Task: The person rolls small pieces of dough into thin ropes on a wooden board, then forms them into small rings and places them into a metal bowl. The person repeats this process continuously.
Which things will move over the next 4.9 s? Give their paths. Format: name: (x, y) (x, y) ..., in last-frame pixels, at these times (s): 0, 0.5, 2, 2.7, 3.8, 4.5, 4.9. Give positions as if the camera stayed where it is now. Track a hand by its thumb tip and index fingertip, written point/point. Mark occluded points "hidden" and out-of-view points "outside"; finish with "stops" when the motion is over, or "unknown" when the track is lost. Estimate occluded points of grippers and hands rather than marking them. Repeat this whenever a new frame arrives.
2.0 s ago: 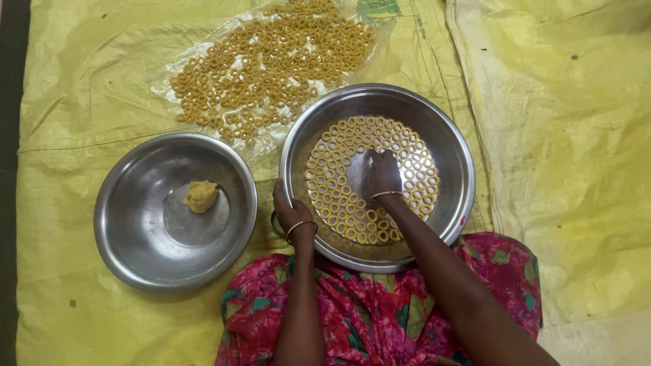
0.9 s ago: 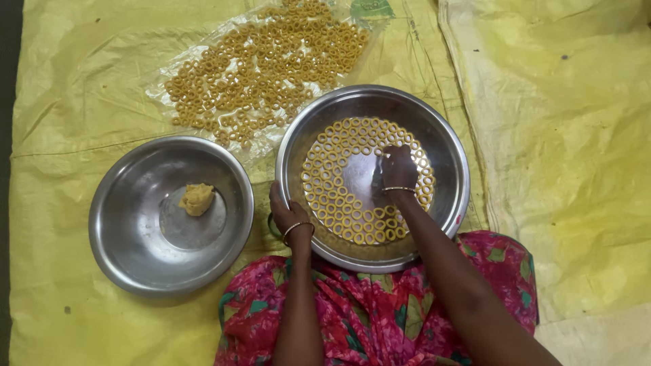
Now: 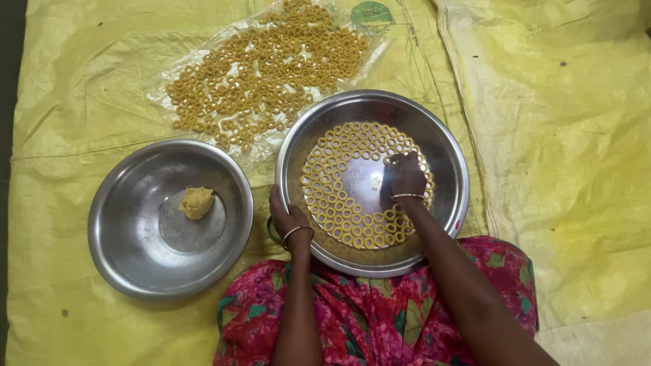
right hand: (391, 164)/(392, 160) (383, 164)/(387, 160) (383, 163)/(386, 158) (390, 166)/(395, 165) (414, 163)/(413, 160) (408, 165)/(405, 161) (401, 163)/(399, 159)

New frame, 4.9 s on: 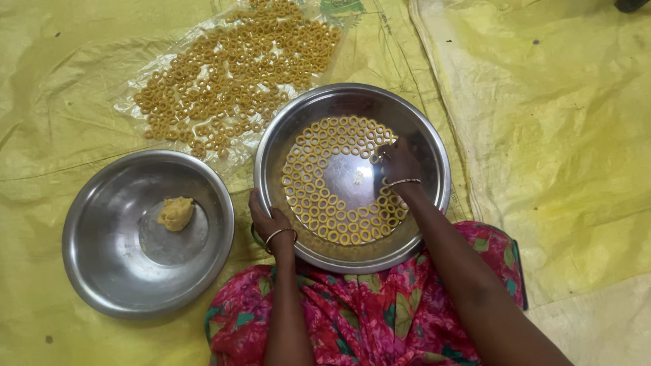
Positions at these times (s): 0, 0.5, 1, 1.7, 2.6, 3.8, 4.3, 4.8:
right hand: (382, 158)/(380, 154) (384, 156)/(380, 154) (396, 158)/(395, 156) (396, 164)/(393, 161) (389, 181)/(380, 176) (364, 212)/(358, 208) (357, 216)/(349, 213) (355, 218)/(346, 214)

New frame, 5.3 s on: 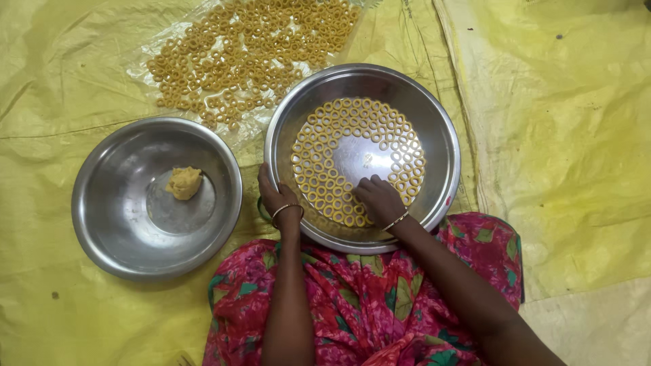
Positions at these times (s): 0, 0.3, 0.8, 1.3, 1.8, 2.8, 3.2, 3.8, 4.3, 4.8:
steel bowl of dough rings: (362, 159) (361, 160) (359, 160) (382, 142) (463, 101) (501, 107) stops
large lump of yellow dough: (184, 183) (184, 183) (184, 183) (184, 183) (184, 183) (184, 183) (184, 183) (184, 183) (193, 178) (197, 162)
left hand: (280, 184)/(263, 164) (280, 187)/(250, 169) (281, 182)/(281, 186) (300, 182)/(303, 175) (404, 185)/(397, 167) (383, 212)/(355, 171) (388, 219)/(362, 172) (314, 180)/(302, 167) (227, 181)/(193, 162) (204, 162)/(195, 158)
right hand: (362, 200)/(353, 193) (376, 183)/(377, 175) (435, 181)/(439, 174) (448, 175)/(449, 173) (478, 172)/(488, 169) (441, 175)/(432, 176) (424, 176)/(429, 173) (371, 210)/(362, 189) (358, 221)/(351, 194) (358, 214)/(351, 188)

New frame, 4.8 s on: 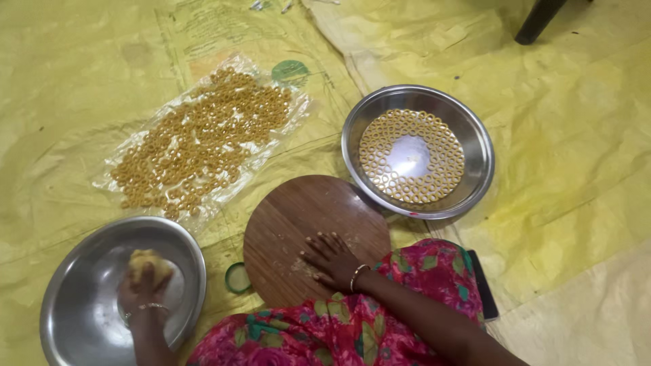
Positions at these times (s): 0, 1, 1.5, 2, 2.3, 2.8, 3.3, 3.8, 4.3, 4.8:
large lump of yellow dough: (148, 266) (332, 227) (336, 229) (338, 228) (335, 225) (323, 221) (263, 230) (161, 300) (164, 295) (164, 295)
small piece of yellow dough: hidden hidden hidden (352, 215) (360, 214) (354, 220) (352, 221) (352, 226) (367, 235) (345, 220)
left hand: (149, 266)/(143, 264) (344, 221)/(328, 224) (342, 220)/(335, 225) (332, 219)/(337, 219) (320, 221)/(328, 217) (316, 213)/(315, 212) (257, 228)/(263, 223) (165, 294)/(141, 297) (283, 268)/(266, 237) (282, 251)/(265, 235)
right hand: (316, 277)/(303, 253) (344, 235)/(337, 213) (343, 228)/(339, 219) (349, 218)/(348, 212) (360, 212)/(360, 207) (351, 223)/(344, 210) (355, 213)/(348, 213) (353, 212)/(345, 215) (373, 200)/(372, 222) (354, 210)/(346, 207)

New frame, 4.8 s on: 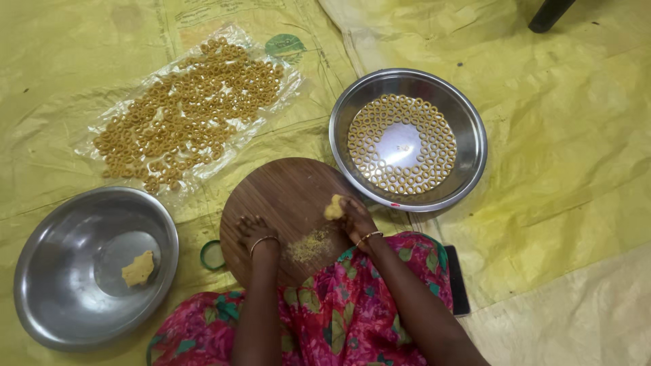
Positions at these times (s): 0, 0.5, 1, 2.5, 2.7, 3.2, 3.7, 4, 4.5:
small piece of yellow dough: (335, 208) (343, 215) (357, 223) (338, 219) (343, 222) (345, 221) (336, 216) (334, 213) (329, 211)
left hand: (271, 232)/(255, 214) (284, 243)/(258, 216) (269, 228)/(256, 216) (276, 227)/(261, 215) (274, 235)/(261, 216) (276, 231)/(261, 218) (279, 229)/(264, 217) (280, 229)/(265, 217) (287, 234)/(265, 217)
right hand: (344, 199)/(337, 195) (345, 202)/(339, 199) (361, 193)/(360, 215) (333, 214)/(333, 214) (343, 201)/(341, 215) (346, 201)/(341, 209) (340, 209)/(334, 207) (331, 204)/(323, 203) (331, 195)/(327, 201)

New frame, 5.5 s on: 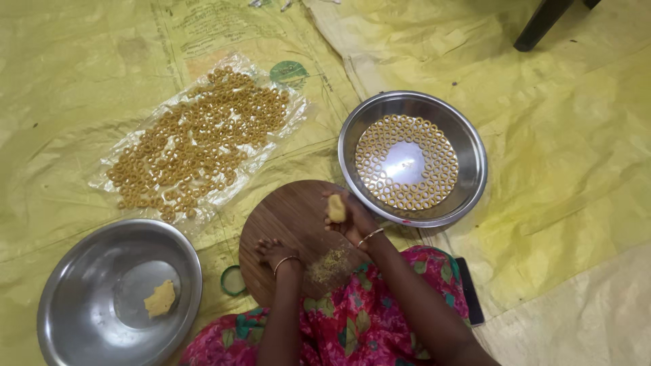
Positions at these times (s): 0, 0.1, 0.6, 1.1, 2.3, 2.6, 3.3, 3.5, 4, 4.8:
small piece of yellow dough: (337, 208) (343, 209) (352, 205) (327, 192) hidden hidden (331, 240) (331, 239) (332, 237) (333, 233)
left hand: (301, 259)/(272, 237) (300, 258)/(273, 237) (305, 262)/(274, 236) (300, 257)/(272, 237) (296, 250)/(277, 239) (295, 256)/(278, 244) (290, 254)/(272, 240) (287, 250)/(272, 239) (289, 248)/(271, 238) (291, 253)/(267, 238)
right hand: (345, 192)/(325, 195) (348, 187)/(332, 194) (352, 185)/(358, 201) (345, 189)/(334, 176) (332, 252)/(329, 231) (297, 210)/(291, 188) (334, 267)/(322, 246) (309, 241)/(300, 218) (302, 238)/(295, 216) (345, 229)/(342, 221)

